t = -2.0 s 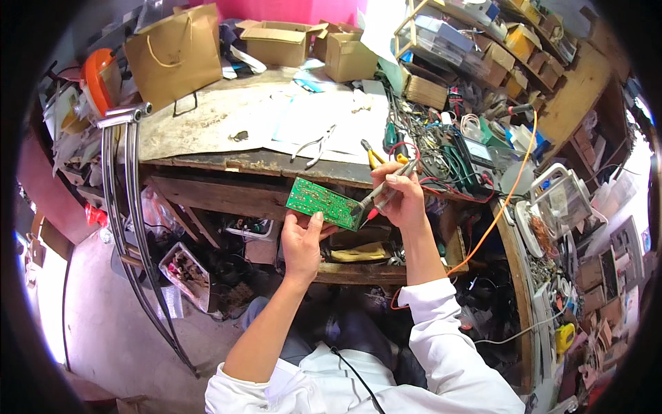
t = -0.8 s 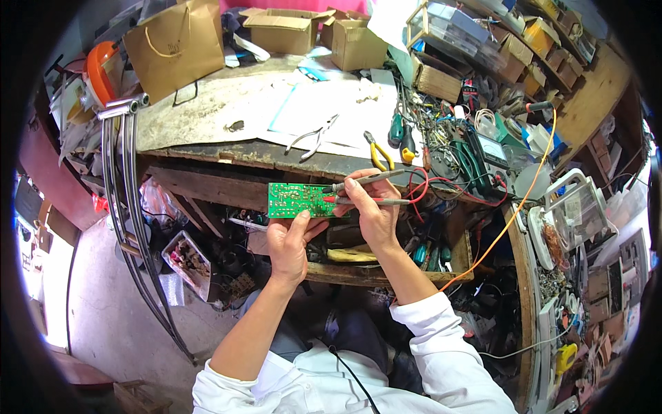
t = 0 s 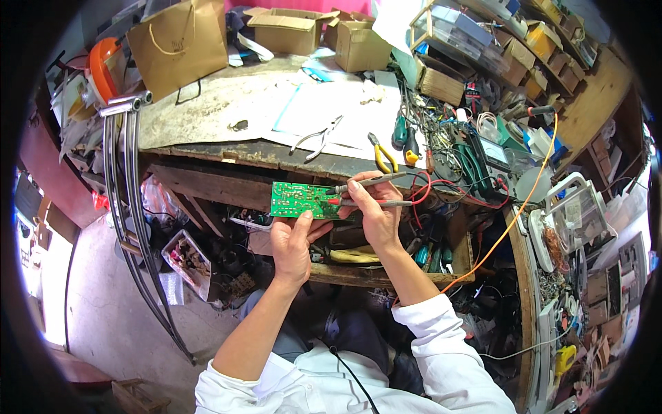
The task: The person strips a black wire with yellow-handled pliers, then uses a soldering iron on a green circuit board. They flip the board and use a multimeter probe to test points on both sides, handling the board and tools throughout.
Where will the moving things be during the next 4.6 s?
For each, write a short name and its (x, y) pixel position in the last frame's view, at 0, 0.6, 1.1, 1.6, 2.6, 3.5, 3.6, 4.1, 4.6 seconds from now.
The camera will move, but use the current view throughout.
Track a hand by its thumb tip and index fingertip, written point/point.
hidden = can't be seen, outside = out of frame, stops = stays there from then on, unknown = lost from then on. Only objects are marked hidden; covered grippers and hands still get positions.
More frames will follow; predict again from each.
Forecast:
pair of multimeter probes with red and black leads: (370, 193) (363, 192) (363, 194) (368, 196) (370, 196) (365, 196) (361, 196) (369, 239) (350, 253)
left hand: (308, 211)/(312, 203) (301, 212)/(302, 199) (304, 212)/(308, 201) (309, 212)/(312, 203) (309, 211)/(306, 202) (301, 210)/(302, 201) (300, 211)/(300, 200) (293, 206)/(305, 205) (293, 208)/(305, 204)
right hand: (353, 184)/(352, 182) (344, 186)/(342, 186) (342, 187)/(340, 189) (348, 188)/(348, 186) (351, 187)/(350, 185) (342, 191)/(342, 190) (339, 192)/(339, 191) (337, 219)/(343, 214) (329, 233)/(331, 226)

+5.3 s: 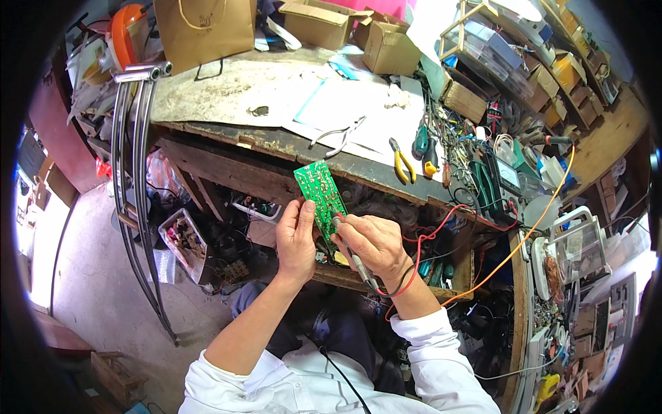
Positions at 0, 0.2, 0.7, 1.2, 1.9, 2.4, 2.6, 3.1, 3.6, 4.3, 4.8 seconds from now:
pair of multimeter probes with red and black leads: (357, 259) (357, 257) (358, 258) (343, 255) (351, 256) (385, 223) (384, 222) (383, 221) (380, 222) (383, 220) (416, 197)
right hand: (337, 234)/(342, 227) (337, 233)/(343, 227) (337, 239)/(344, 226) (336, 244)/(339, 228) (339, 243)/(343, 231) (361, 206)/(361, 205) (360, 205)/(360, 204) (359, 204)/(361, 202) (354, 206)/(357, 203) (358, 205)/(360, 202) (410, 177)/(405, 179)

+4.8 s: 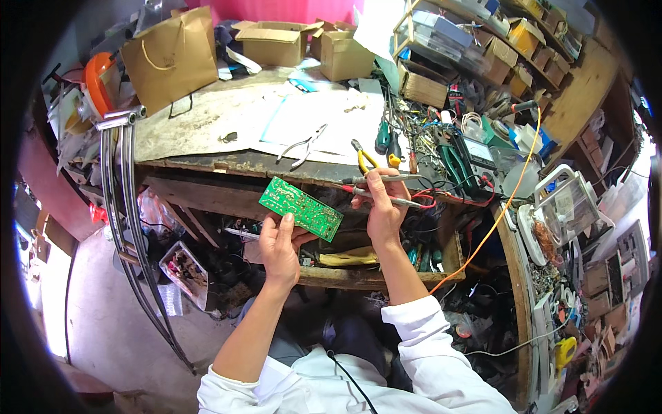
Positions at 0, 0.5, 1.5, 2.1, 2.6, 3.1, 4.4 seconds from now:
green circuit board: (301, 209) (307, 190) (341, 160) (330, 164) (330, 164) (326, 161) (323, 176)
left hand: (287, 215)/(290, 208) (291, 193)/(300, 193) (339, 172)/(334, 160) (467, 396)/(470, 373) (438, 409)/(458, 396) (311, 192)/(307, 187) (311, 208)/(314, 203)
right hand: (372, 173)/(369, 175) (374, 169)/(370, 172) (386, 168)/(381, 176) (377, 169)/(373, 176) (382, 170)/(379, 174) (381, 170)/(377, 178) (376, 172)/(375, 178)

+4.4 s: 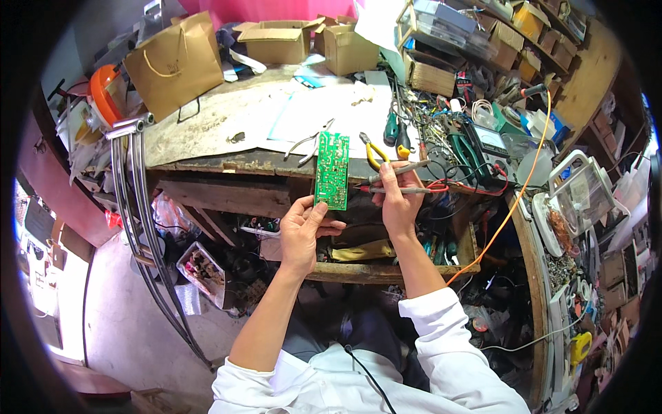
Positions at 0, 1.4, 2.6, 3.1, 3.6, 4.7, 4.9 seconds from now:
pair of multimeter probes with red and black leads: (393, 181) (390, 179) (381, 184) (381, 184) (381, 184) (378, 184) (375, 190)
right hand: (385, 165)/(384, 170) (383, 163)/(379, 167) (368, 174)/(366, 175) (367, 174)/(365, 177) (368, 174)/(366, 175) (363, 175)/(362, 180) (365, 175)/(364, 180)

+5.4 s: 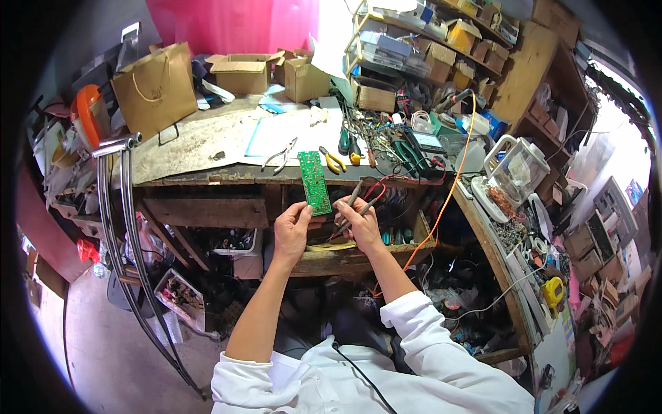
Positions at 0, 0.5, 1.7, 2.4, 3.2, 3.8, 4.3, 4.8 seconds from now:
green circuit board: (314, 183) (351, 194) (343, 200) (345, 199) (343, 199) (343, 197) (340, 200) (334, 202)
pair of multimeter probes with red and black leads: (353, 210) (360, 215) (356, 225) (358, 221) (357, 221) (357, 221) (356, 217) (351, 217)
left hand: (311, 207)/(316, 205) (330, 223)/(325, 204) (327, 224)/(313, 197) (326, 224)/(315, 199) (327, 226)/(320, 212) (326, 226)/(316, 201) (310, 211)/(311, 210) (318, 221)/(318, 218)
right hand: (342, 203)/(338, 207) (345, 208)/(339, 208) (344, 214)/(342, 211) (343, 215)/(341, 210) (343, 215)/(340, 213) (343, 215)/(339, 213) (346, 215)/(342, 214) (337, 216)/(333, 216)

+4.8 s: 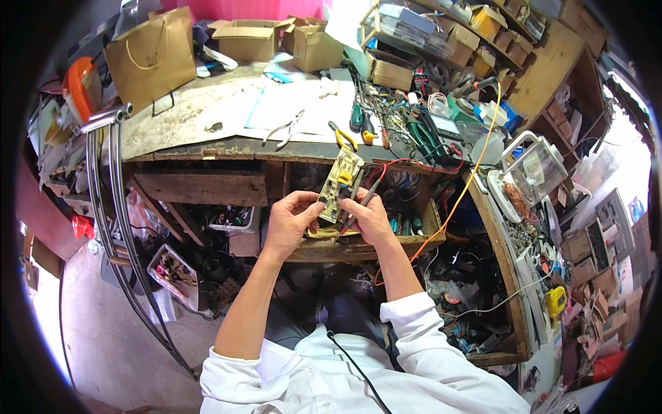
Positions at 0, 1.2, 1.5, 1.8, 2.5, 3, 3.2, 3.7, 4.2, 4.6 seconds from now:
green circuit board: (340, 184) (359, 196) (358, 191) (324, 170) (316, 179) (321, 185) stops
pair of multimeter probes with red and black leads: (358, 202) (354, 221) (349, 218) (365, 199) (367, 193) (375, 197) (373, 198) (372, 196) (365, 194) (370, 197)
left hand: (321, 205)/(322, 201) (331, 222)/(327, 214) (329, 216)/(325, 209) (308, 196)/(309, 197) (317, 202)/(319, 191) (318, 209)/(322, 198) (319, 210)/(322, 198) stops
right hand: (343, 200)/(339, 199) (347, 204)/(348, 201) (344, 202)/(344, 202) (356, 189)/(355, 197) (363, 188)/(361, 181) (365, 191)/(364, 190) (361, 190)/(360, 190) (358, 186)/(358, 189) (354, 186)/(354, 189) (361, 187)/(359, 190)

